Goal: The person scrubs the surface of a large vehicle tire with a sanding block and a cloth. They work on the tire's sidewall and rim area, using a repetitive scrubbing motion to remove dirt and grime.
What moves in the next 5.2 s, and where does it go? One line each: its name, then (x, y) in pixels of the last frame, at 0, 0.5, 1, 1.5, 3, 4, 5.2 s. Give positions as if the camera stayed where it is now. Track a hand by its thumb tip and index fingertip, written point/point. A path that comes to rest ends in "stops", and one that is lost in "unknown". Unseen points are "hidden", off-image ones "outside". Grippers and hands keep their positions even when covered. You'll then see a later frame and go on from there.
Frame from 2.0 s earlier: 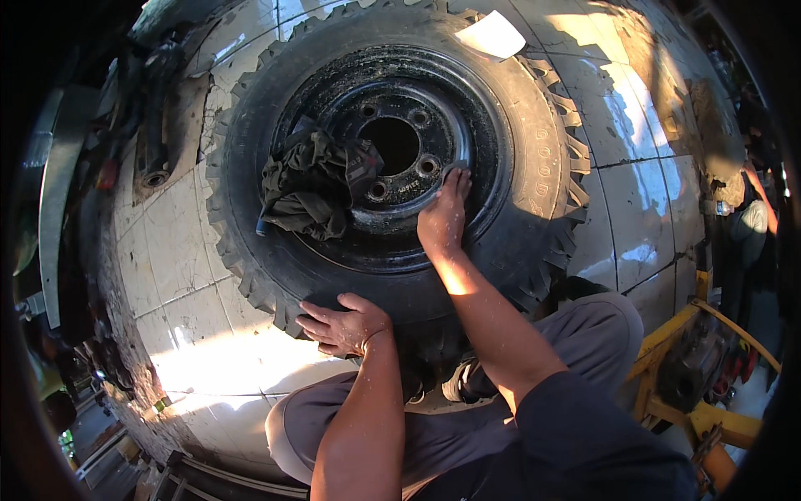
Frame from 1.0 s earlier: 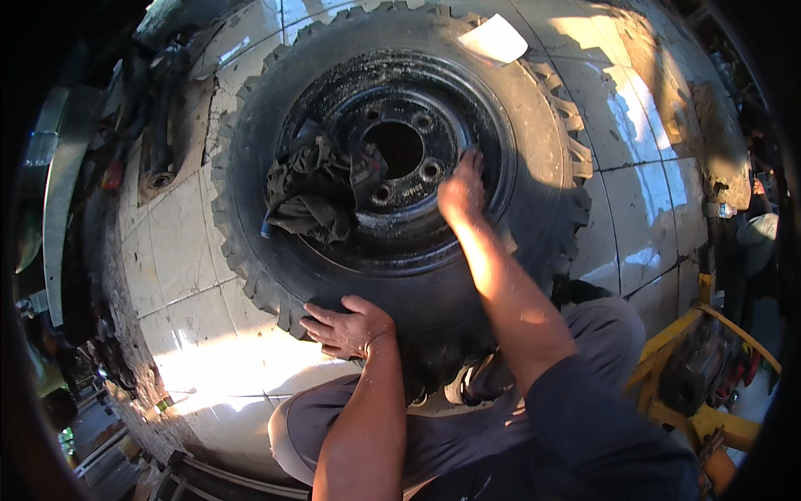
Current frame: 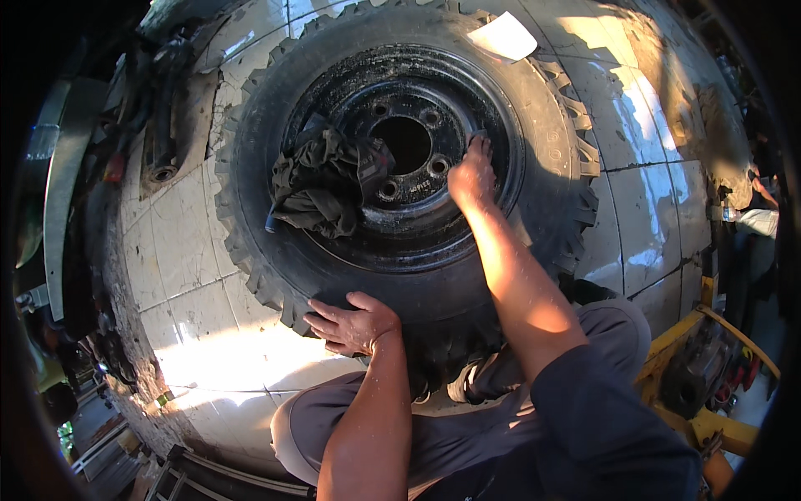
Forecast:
dark crumpled cloth: (327, 179) (327, 179) (327, 179) (327, 179) (313, 178) (459, 181) (322, 119)
worn gray sandpaper piece: (477, 143) (463, 177) (476, 174) (456, 193) (379, 238) stops
right hand: (460, 166)/(478, 135) (441, 202)/(465, 170) (452, 191)/(479, 169) (436, 211)/(460, 185) (332, 162)/(336, 133) (441, 200)/(475, 185) (343, 171)/(346, 124)

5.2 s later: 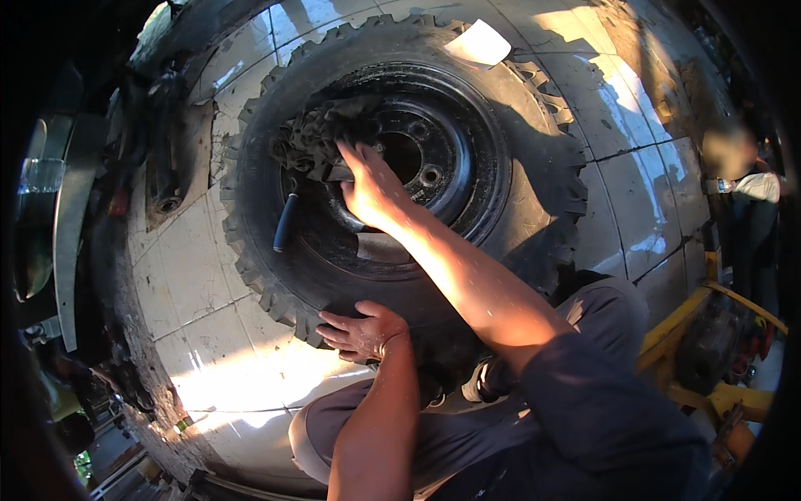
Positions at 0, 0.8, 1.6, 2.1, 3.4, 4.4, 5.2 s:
worn gray sandpaper piece: (380, 248) (430, 197) (445, 193) (459, 180) (461, 179) (462, 173) (467, 178)
right hand: (346, 185)/(346, 140) (451, 194)/(452, 182) (434, 216)/(451, 183) (448, 199)/(454, 174) (445, 191)/(463, 173) (446, 183)/(464, 164) (450, 184)/(470, 168)

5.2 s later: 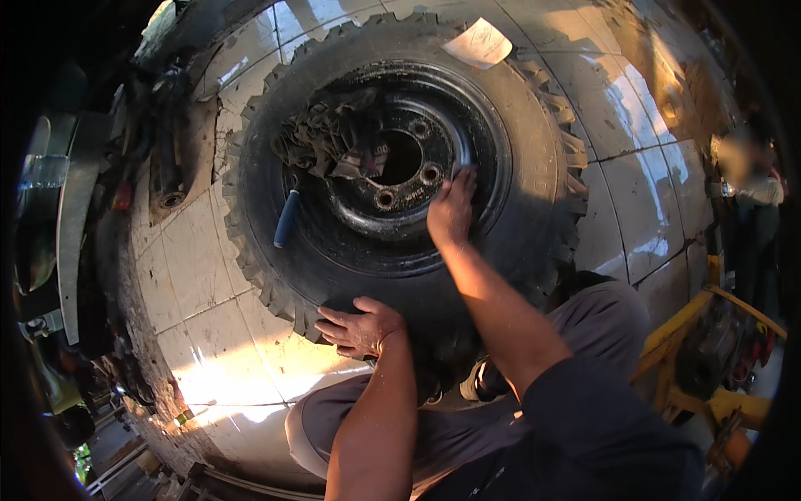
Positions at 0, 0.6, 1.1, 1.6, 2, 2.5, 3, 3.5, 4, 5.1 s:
worn gray sandpaper piece: (463, 177) (466, 177) (369, 244) stops
red sandpaper sheet with pale backing: (478, 44) (478, 44) (478, 44) (488, 48) (500, 101) (457, 184) (471, 155) (460, 187) (475, 168) (459, 182)
right hand: (446, 182)/(467, 167) (446, 178)/(468, 165) (433, 106)/(447, 82) (495, 72)/(498, 62) (491, 117)/(489, 90) (432, 193)/(448, 172) (450, 154)/(465, 141) (436, 193)/(454, 176) (450, 167)/(467, 153) (436, 194)/(451, 173)

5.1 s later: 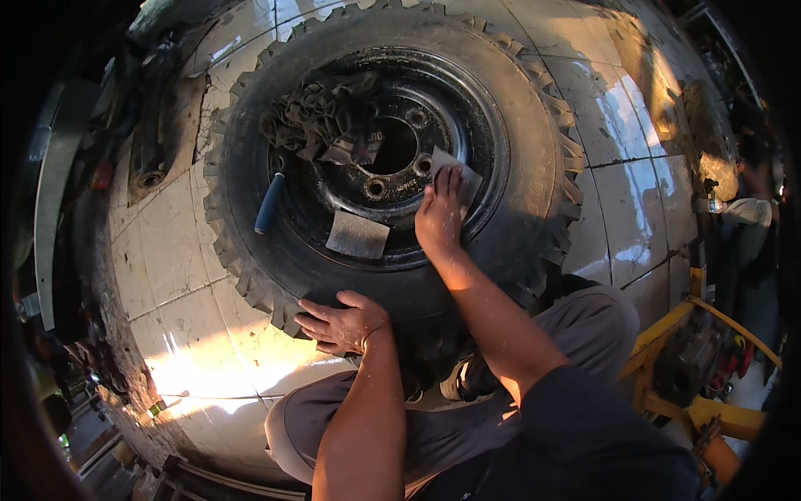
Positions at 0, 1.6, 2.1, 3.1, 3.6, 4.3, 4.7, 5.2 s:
dark crumpled cloth: (319, 121) (319, 121) (319, 121) (319, 121) (319, 121) (395, 82) (432, 145) (424, 106)
red sandpaper sheet with pale backing: (454, 177) (451, 179) (464, 170) (451, 185) (326, 193) (343, 189) stops
right hand: (429, 187)/(447, 167) (419, 187)/(443, 164) (435, 164)/(460, 154) (421, 177)/(445, 166) (335, 169)/(370, 136) (426, 38)/(426, 42) (467, 180)/(490, 153) (447, 111)/(453, 81)

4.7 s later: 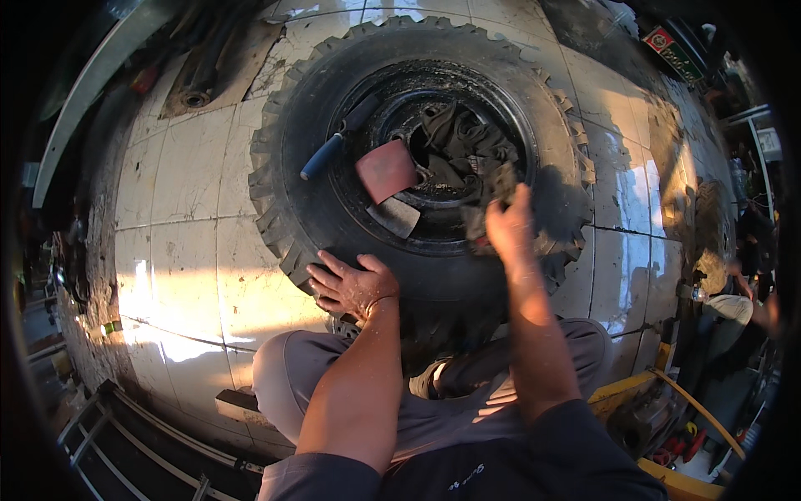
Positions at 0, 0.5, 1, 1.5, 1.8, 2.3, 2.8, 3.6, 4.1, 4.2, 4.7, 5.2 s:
dark crumpled cloth: (473, 163) (472, 130) (467, 122) (491, 158) (485, 61) (422, 78) stops
worn gray sandpaper piece: (394, 217) (394, 217) (394, 217) (394, 217) (394, 217) (393, 217) (393, 216) (391, 224) (389, 230) (382, 231) (396, 215) (517, 173)
left hand: (359, 260)/(317, 253) (357, 267)/(315, 261) (355, 268)/(314, 260) (357, 257)/(317, 251) (358, 261)/(316, 256) (359, 261)/(316, 256) (351, 259)/(311, 254) (337, 258)/(301, 254) (337, 251)/(302, 252) (334, 256)/(299, 257) (347, 263)/(308, 257) (354, 262)/(316, 255)
right hand: (494, 201)/(518, 185) (492, 140)/(505, 117) (486, 144)/(501, 120) (523, 171)/(532, 160) (527, 29)/(535, 20) (413, 209)/(401, 202) (394, 236)/(400, 232) (377, 240)/(381, 241) (368, 259)/(372, 241) (363, 259)/(367, 241) (397, 231)/(386, 209) (501, 178)/(513, 164)

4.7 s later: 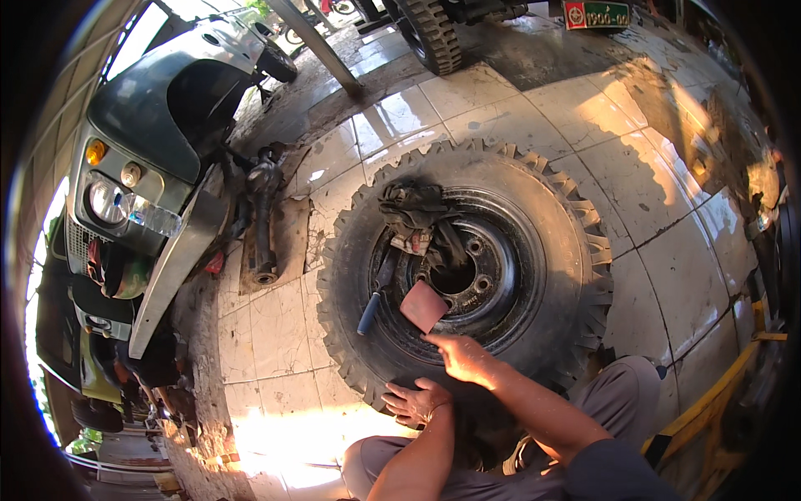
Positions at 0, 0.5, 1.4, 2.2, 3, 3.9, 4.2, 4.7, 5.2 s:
worn gray sandpaper piece: (433, 339) (524, 257) (512, 264) (517, 258) (518, 259) (520, 261) (519, 260) (516, 252) (523, 260)
right hand: (443, 349)/(429, 335) (519, 265)/(524, 246) (498, 275)/(511, 255) (502, 265)/(517, 248) (508, 266)/(520, 248) (510, 267)/(520, 249) (509, 266)/(520, 248) (507, 256)/(518, 241) (506, 265)/(519, 247)

